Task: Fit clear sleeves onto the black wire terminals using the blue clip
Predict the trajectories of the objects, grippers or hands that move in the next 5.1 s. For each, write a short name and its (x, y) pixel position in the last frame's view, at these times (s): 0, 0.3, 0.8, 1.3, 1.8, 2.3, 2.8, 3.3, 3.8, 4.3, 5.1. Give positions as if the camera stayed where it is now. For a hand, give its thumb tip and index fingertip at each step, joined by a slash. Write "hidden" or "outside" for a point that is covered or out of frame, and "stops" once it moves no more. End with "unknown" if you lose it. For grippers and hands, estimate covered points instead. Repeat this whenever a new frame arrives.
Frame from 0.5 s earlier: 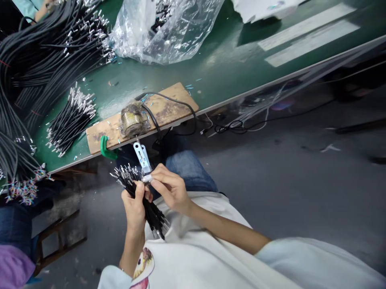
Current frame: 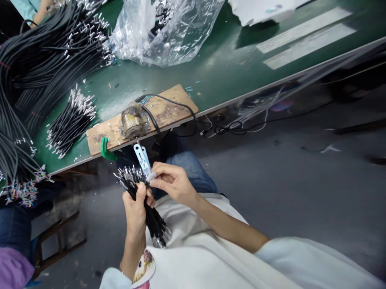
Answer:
bundle of short black wires: (144, 204) (141, 202) (136, 202) (131, 201) (143, 203) (130, 194) (117, 195) (124, 187) (122, 187) (135, 195) (143, 205)
left hand: (143, 181)/(147, 196) (148, 187)/(151, 199) (145, 188)/(144, 194) (145, 189)/(140, 197) (144, 183)/(147, 195) (152, 193)/(150, 198) (137, 189)/(134, 191) (140, 178)/(137, 179) (139, 180)/(138, 182) (148, 186)/(151, 186) (154, 190)/(155, 190)
right hand: (148, 181)/(151, 183) (149, 178)/(155, 185) (157, 174)/(154, 174) (157, 174)/(158, 179) (153, 175)/(148, 179) (157, 186)/(158, 197) (141, 146)/(139, 163) (146, 142)/(132, 157) (147, 142)/(134, 161) (156, 174)/(156, 179) (151, 170)/(150, 176)

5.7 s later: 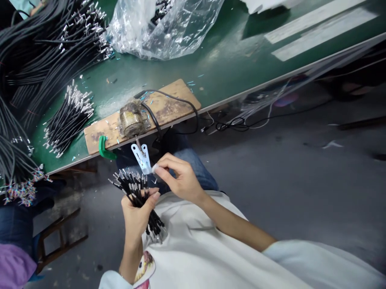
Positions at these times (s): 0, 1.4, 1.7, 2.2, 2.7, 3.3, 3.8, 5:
bundle of short black wires: (140, 201) (131, 200) (134, 201) (141, 207) (130, 195) (118, 192) (124, 188) (142, 201)
left hand: (157, 192)/(157, 190) (148, 189)/(150, 191) (148, 188)/(151, 190) (146, 188)/(143, 193) (147, 196)/(144, 196) (141, 180)/(136, 182) (144, 178)/(139, 182) (156, 192)/(159, 192)
right hand: (156, 167)/(157, 176) (154, 182)/(154, 183) (154, 181)/(156, 185) (149, 186)/(148, 181) (150, 178)/(152, 183) (143, 141)/(134, 161) (155, 141)/(141, 157) (143, 187)/(148, 185)

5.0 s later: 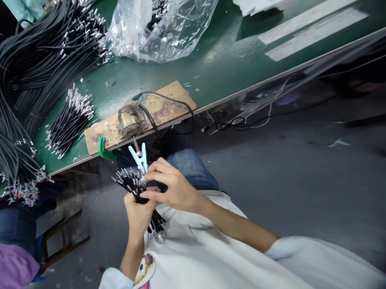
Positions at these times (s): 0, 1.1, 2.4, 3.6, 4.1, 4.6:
bundle of short black wires: (141, 201) (142, 202) (132, 194) (120, 188) (131, 194) (138, 200)
left hand: (155, 192)/(157, 192) (149, 188)/(151, 200) (147, 187)/(148, 188) (142, 179)/(141, 179) (144, 185)/(146, 183) (149, 186)/(149, 191)
right hand: (141, 186)/(146, 185) (150, 182)/(150, 184) (153, 188)/(145, 174) (142, 140)/(136, 162) (153, 173)/(156, 179) (147, 176)/(154, 185)

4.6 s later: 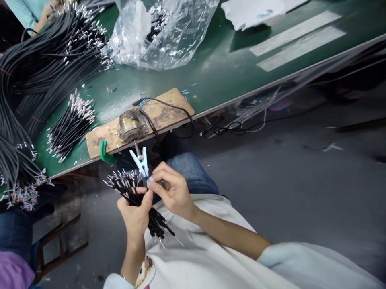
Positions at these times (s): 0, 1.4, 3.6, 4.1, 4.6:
bundle of short black wires: (139, 203) (129, 196) (133, 213) (135, 213) (137, 214)
left hand: (150, 190)/(150, 195) (150, 190)/(148, 188) (141, 196)/(142, 200) unknown
right hand: (148, 180)/(155, 189) (148, 169)/(151, 175) unknown

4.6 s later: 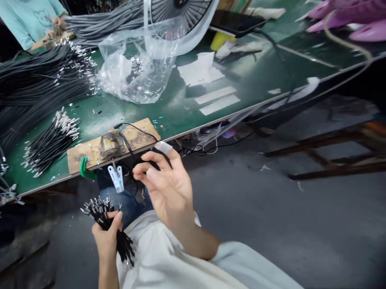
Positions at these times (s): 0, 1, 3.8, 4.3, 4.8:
left hand: (119, 210)/(117, 214) (116, 208)/(117, 213) (123, 212)/(123, 216) (125, 213)/(125, 217) (112, 212)/(117, 215)
right hand: (145, 169)/(157, 148) (119, 154)/(130, 138) unknown

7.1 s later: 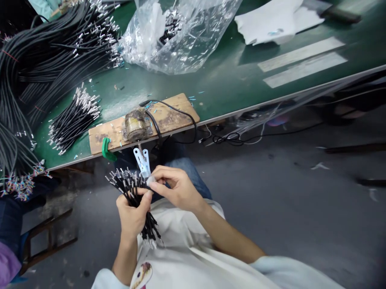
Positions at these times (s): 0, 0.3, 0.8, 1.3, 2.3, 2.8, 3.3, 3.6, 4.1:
bundle of short black wires: (136, 202) (136, 201) (140, 205) (138, 204) (140, 208) (128, 194) (123, 195) (125, 195) (130, 198)
left hand: (150, 190)/(153, 198) (151, 191)/(153, 198) (150, 192)/(152, 201) (148, 189)/(152, 198) (146, 189)/(150, 202) (149, 193)/(152, 195) (143, 192)/(142, 190) (149, 198)/(152, 198) (146, 196)/(149, 201)
right hand: (150, 182)/(151, 188) (150, 174)/(157, 185) (147, 183)/(154, 188) (154, 177)/(155, 184) (154, 183)/(153, 190) (154, 188)/(155, 195) (159, 172)/(165, 182) (155, 183)/(165, 198) (164, 179)/(164, 189)

